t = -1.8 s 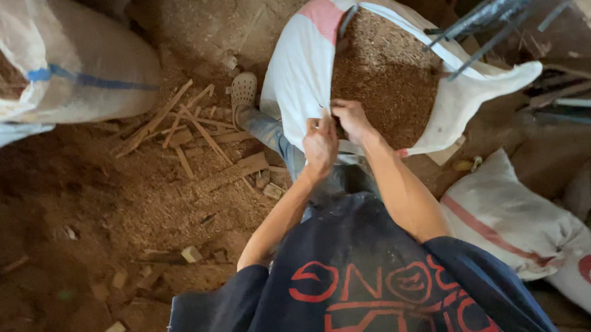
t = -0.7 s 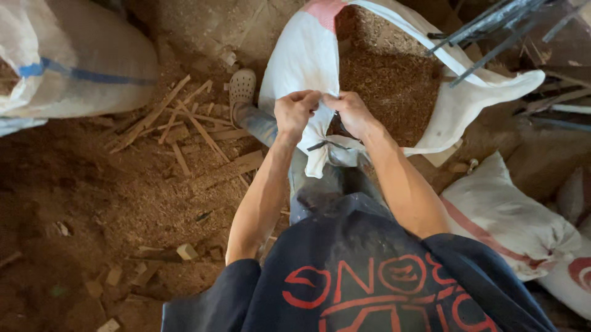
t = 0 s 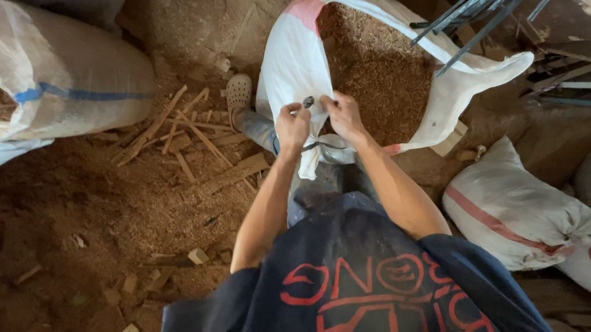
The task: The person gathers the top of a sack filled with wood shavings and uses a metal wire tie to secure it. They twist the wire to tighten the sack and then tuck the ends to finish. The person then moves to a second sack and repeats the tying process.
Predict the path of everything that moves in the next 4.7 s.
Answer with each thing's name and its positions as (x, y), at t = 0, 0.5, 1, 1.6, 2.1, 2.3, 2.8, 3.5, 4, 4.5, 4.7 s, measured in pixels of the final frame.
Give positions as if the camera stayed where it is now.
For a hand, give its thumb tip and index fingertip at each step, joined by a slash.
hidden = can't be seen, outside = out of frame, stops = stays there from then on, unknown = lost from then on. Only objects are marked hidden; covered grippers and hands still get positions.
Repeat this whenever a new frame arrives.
white pink-striped sack of wood shavings: (365, 74) (366, 74) (361, 73) (346, 54) (358, 61) (373, 76) (375, 93) (352, 77) stops
thin black tie strip: (308, 102) (306, 99) (336, 79) (280, 15) (366, 45) (447, 97) (439, 136) (442, 156) (430, 159) (415, 161) (410, 152)
left hand: (308, 112)/(302, 106) (293, 98)/(288, 94) (327, 104)/(311, 81) (328, 125)/(318, 112) (328, 126)/(319, 116) (328, 123)/(320, 115) (365, 134)/(373, 114) (380, 125)/(374, 123) (394, 139)/(370, 145) (390, 152)/(367, 157) (383, 149)/(362, 149)
right hand: (323, 99)/(321, 100) (326, 99)/(324, 97) (325, 93)/(321, 90) (272, 10)/(272, 12) (388, 9)/(384, 21) (443, 94)/(438, 111) (440, 136)/(430, 141) (436, 154)/(428, 157) (424, 158)/(417, 162) (412, 158)/(405, 161) (407, 155)/(403, 159)

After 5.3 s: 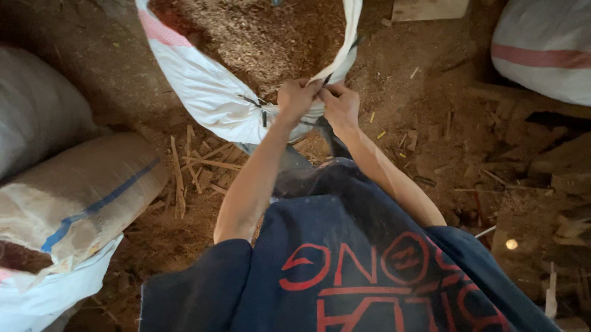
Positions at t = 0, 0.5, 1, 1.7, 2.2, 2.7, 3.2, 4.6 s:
white pink-striped sack of wood shavings: (254, 55) (256, 53) (264, 44) (263, 47) (255, 43) (248, 38) (245, 42) (245, 36)
thin black tie strip: (328, 79) (333, 89) (318, 100) (273, 61) (239, 100) (214, 39) (172, 47) (194, 33)
left hand: (318, 81)/(315, 92) (323, 95)/(319, 96) (312, 83)/(306, 87) (264, 56)/(256, 52) (222, 80)/(200, 79) (242, 92)/(220, 83) (248, 91)/(222, 83) (212, 60)/(219, 71)
right hand: (323, 91)/(321, 92) (336, 83)/(325, 100) (336, 69)/(314, 83) (333, 83)/(334, 77) (272, 79)/(279, 82) (219, 10)/(236, 33) (178, 27)/(195, 48) (210, 33)/(220, 47)

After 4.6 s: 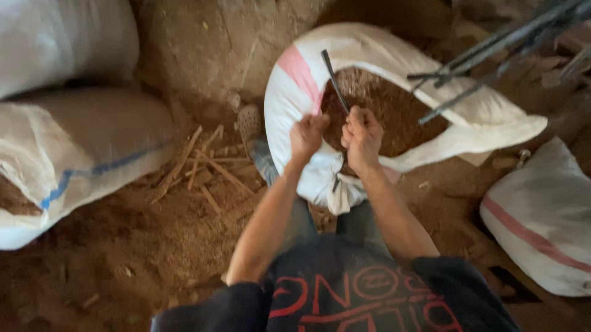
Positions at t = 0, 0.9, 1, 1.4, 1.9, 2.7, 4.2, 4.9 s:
thin black tie strip: (342, 100) (340, 111) (338, 111) (333, 105) (353, 106) (329, 134) (309, 124) (301, 117)
left hand: (325, 115)/(322, 125) (322, 116)/(322, 124) (325, 124)/(319, 126) (325, 120)/(323, 129) (323, 130)/(320, 126) (326, 142)/(321, 128) (305, 132)/(297, 120) (311, 127)/(304, 125)
right hand: (357, 110)/(355, 122) (349, 128)/(346, 132) (345, 128)/(342, 131) (341, 125)/(339, 128) (353, 117)/(352, 123) (327, 117)/(312, 117) (321, 118)/(318, 116) (329, 130)/(333, 119)

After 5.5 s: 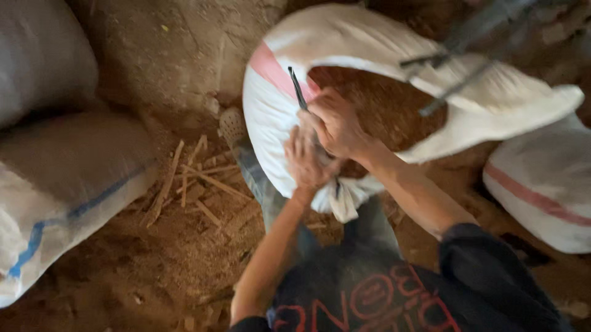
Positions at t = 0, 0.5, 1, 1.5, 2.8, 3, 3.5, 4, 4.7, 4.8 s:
white pink-striped sack of wood shavings: (360, 106) (332, 91) (342, 97) (359, 116) (356, 113) (353, 104) (349, 99) (346, 101) (370, 117) (370, 120)
thin black tie strip: (302, 101) (248, 52) (289, 30) (394, 129) (328, 123) (315, 84) (292, 71) (298, 67) (414, 144) (430, 152)
left hand: (342, 153)/(309, 124) (342, 154)/(326, 134) (353, 151)/(321, 122) (347, 133)/(343, 128) (324, 109)/(325, 111) (327, 110)/(324, 109) (361, 148)/(336, 126) (361, 148)/(351, 128) (354, 145)/(345, 144) (358, 143)/(349, 141)
right hand: (304, 112)/(303, 114) (248, 53)/(251, 67) (286, 19)/(293, 37) (407, 135)/(420, 149) (342, 100)/(330, 84) (331, 121)/(323, 112) (316, 93)/(319, 104) (319, 95)/(326, 111) (411, 156)/(402, 168) (423, 163)/(410, 172)

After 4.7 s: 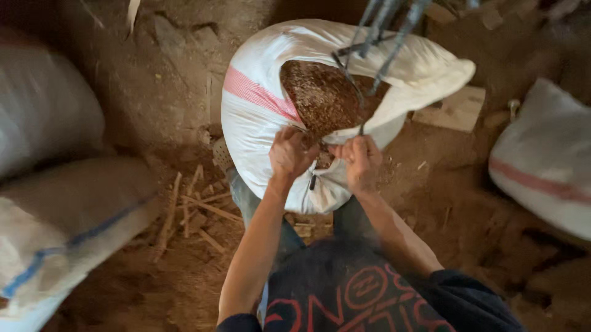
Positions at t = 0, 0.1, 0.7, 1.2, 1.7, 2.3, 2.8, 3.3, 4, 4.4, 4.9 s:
white pink-striped sack of wood shavings: (319, 111) (317, 112) (328, 106) (340, 105) (322, 118) (336, 119) (337, 150) (334, 139) (329, 126) (321, 118) (328, 114)
thin black tie strip: (361, 127) (377, 132) (401, 140) (391, 90) (388, 93) (356, 154) (363, 160) (372, 168) (406, 135) (421, 160) (420, 156)
left hand: (313, 141)/(305, 141) (313, 136)/(305, 136) (383, 111)/(369, 91) (320, 67)/(287, 55) (240, 62)/(252, 72) (285, 92)/(287, 109) (316, 102)/(311, 117) (288, 121)/(287, 122) (324, 166)/(321, 148) (376, 127)/(356, 123) (387, 124)/(361, 122)
right hand: (361, 139)/(356, 153) (372, 144)/(364, 155) (395, 140)/(389, 150) (362, 87)/(370, 77) (366, 109)/(364, 100) (371, 125)/(374, 115) (391, 128)/(383, 133) (398, 129)/(396, 136) (410, 130)/(396, 153) (417, 152)/(399, 164) (416, 149)/(399, 159)

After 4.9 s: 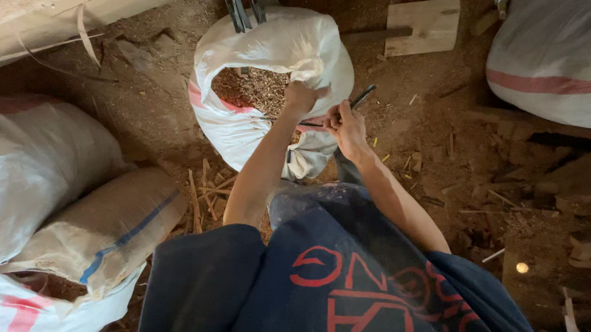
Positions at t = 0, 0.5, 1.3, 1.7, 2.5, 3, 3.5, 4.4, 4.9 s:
white pink-striped sack of wood shavings: (271, 90) (269, 91) (269, 92) (267, 92) (266, 95) (261, 90) (263, 91) (241, 88) (237, 82)
thin black tie strip: (349, 107) (349, 110) (347, 108) (334, 100) (308, 117) (300, 118) (293, 97) (252, 101) (186, 106)
left hand: (324, 83)/(305, 86) (333, 86)/(325, 98) (332, 85)/(327, 99) (326, 94)/(320, 102) (330, 107)/(329, 103) (318, 101)/(320, 96) (286, 86)/(284, 83) (244, 110)/(214, 107) (274, 118)/(262, 111)
right hand: (344, 101)/(332, 115) (346, 106)/(335, 118) (339, 104)/(339, 109) (334, 100)/(332, 100) (339, 92)/(334, 99) (325, 110)/(322, 97) (336, 90)/(329, 89) (245, 83)/(246, 86) (168, 104)/(173, 110)

